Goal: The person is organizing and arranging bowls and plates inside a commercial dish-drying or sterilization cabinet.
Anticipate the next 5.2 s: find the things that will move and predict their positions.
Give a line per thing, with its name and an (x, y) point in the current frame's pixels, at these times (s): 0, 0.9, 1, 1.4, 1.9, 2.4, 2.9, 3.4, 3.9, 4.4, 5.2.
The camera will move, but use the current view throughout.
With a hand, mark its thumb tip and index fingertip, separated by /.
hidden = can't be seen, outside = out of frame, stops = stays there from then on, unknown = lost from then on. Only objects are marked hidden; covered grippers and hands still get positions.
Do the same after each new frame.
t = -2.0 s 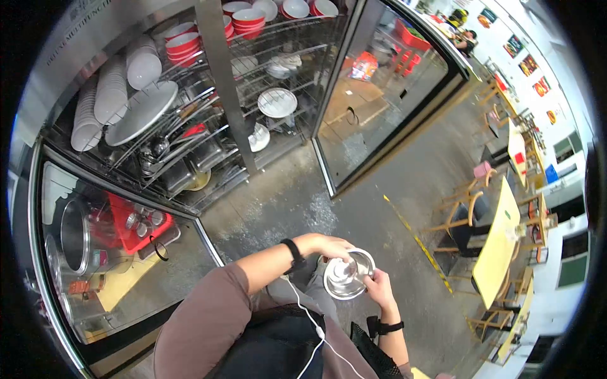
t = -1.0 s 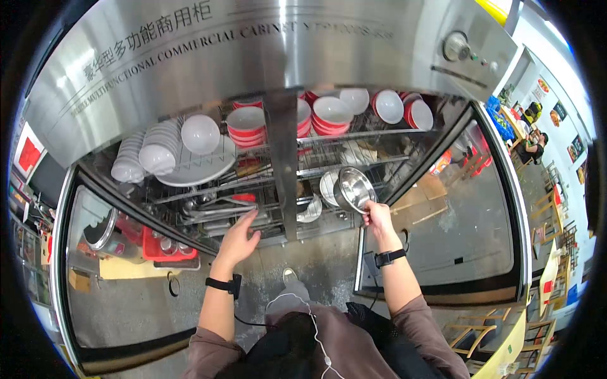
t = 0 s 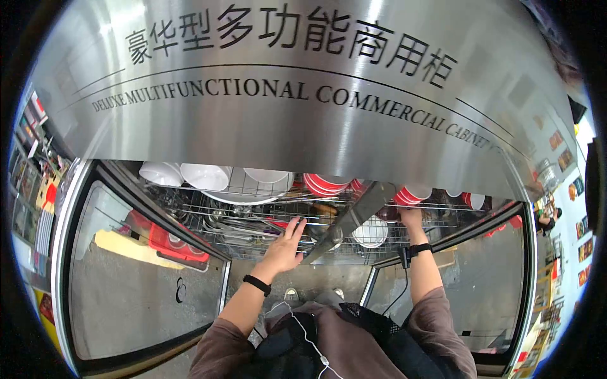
left hand: (301, 256)/(302, 221) (307, 248)/(305, 219) (309, 248)/(306, 219) (312, 246)/(306, 218) (310, 249)/(302, 216) (337, 333)/(347, 301) (321, 303)/(326, 279) (306, 296)/(311, 274) (290, 296)/(294, 276) (262, 299)/(266, 274) (199, 349)/(198, 310)
right hand: (400, 204)/(402, 198) (401, 204)/(403, 202) (402, 202)/(402, 198) (400, 202)/(404, 192) (405, 197)/(406, 187) (433, 202)/(434, 202) (439, 205)/(439, 206) (437, 205)/(438, 205) (433, 204)/(436, 207) (439, 211)/(448, 212) (447, 286)/(439, 281)

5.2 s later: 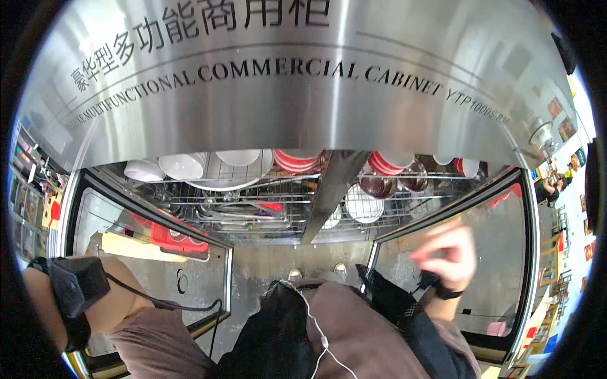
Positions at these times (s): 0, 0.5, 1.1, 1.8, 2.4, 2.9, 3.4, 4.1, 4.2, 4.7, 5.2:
left hand: (121, 303)/(119, 270) (111, 367)/(96, 331) (121, 360)/(102, 315) unknown

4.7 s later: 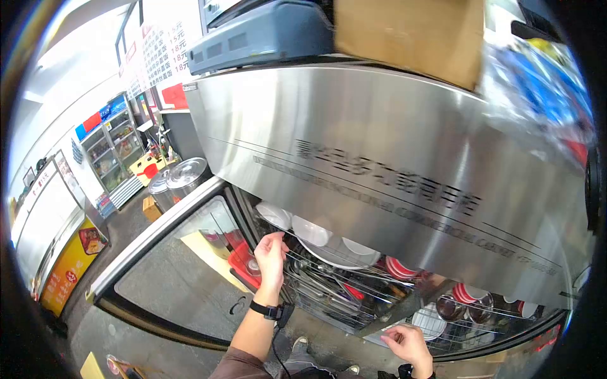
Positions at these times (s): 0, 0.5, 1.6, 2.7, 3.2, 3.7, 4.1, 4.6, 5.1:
white bowl: (274, 216) (266, 210) (341, 254) hidden hidden hidden hidden hidden hidden
white bowl: hidden hidden (278, 216) (278, 216) (278, 216) (276, 212) (279, 215) (269, 215) (342, 251)
left hand: (278, 233)/(283, 235) (271, 209)/(271, 215) (330, 283)/(333, 279) (366, 259)/(363, 246) (281, 212)/(274, 219) (285, 210)/(285, 210) (275, 211)/(272, 216) (276, 232)/(269, 237) (342, 277)/(337, 271)
right hand: (383, 340)/(387, 335) (309, 302)/(314, 298) (351, 274)/(362, 266) (376, 239)/(385, 232) (369, 234)/(377, 224) (369, 244)/(376, 233) (366, 246)/(376, 233) (369, 242)/(374, 231) (366, 246)/(374, 233)

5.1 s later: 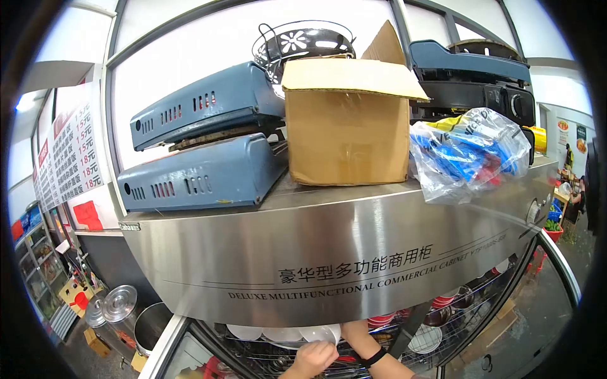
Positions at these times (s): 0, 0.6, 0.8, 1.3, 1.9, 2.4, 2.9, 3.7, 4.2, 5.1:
white bowl: (245, 332) (245, 332) (245, 332) (242, 330) (239, 329) (315, 337) hidden hidden hidden hidden
white bowl: hidden hidden hidden hidden hidden (243, 333) (243, 333) (243, 333) (254, 335) (277, 338)
left hand: (337, 352)/(331, 350) (332, 342)/(328, 337) (334, 336)/(332, 330) (259, 315)/(251, 311) (250, 320)/(247, 318) (329, 355)/(322, 353) (337, 339)/(332, 337) (337, 329)/(335, 323) (255, 323)/(251, 311) (285, 352)/(282, 349)

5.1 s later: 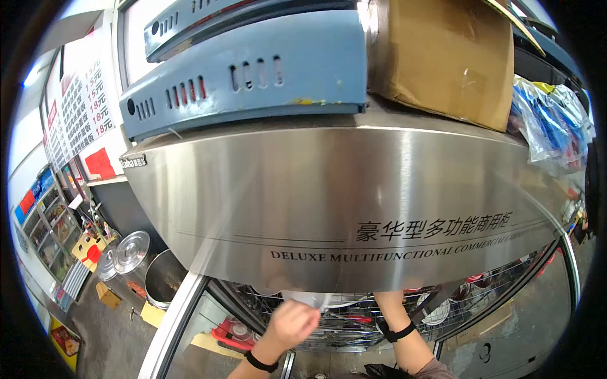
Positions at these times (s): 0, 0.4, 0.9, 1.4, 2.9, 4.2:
white bowl: (306, 298) (359, 301) hidden hidden hidden hidden
white bowl: hidden (267, 291) (267, 291) (267, 291) (261, 290) (355, 295)
left hand: (316, 317)/(314, 314) (362, 316)/(366, 310) (366, 302)/(368, 295) (373, 294)/(369, 290) (271, 303)/(272, 299) (355, 307)/(356, 303)

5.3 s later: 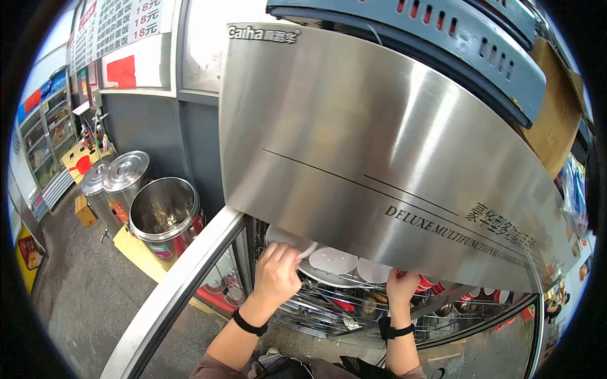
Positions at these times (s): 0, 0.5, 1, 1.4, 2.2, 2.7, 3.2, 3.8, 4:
white bowl: (290, 241) (385, 284) (385, 281) hidden hidden hidden hidden hidden hidden
white bowl: hidden (290, 248) (290, 248) (290, 248) (298, 252) (304, 254) (373, 282) hidden hidden
left hand: (294, 261)/(298, 254) (367, 313)/(377, 305) (377, 292)/(383, 285) (382, 287)/(379, 285) (305, 234)/(301, 225) (315, 258)/(314, 257) (372, 303)/(385, 288) (388, 293)/(388, 283) (381, 296)/(383, 283)
right hand: (398, 266)/(402, 264) (401, 267)/(408, 261) (401, 275)/(404, 271) (395, 272)/(402, 264) (394, 274)/(404, 265) (392, 274)/(399, 266) (399, 275)/(404, 269) (397, 278)/(403, 269) (397, 280)/(403, 274)

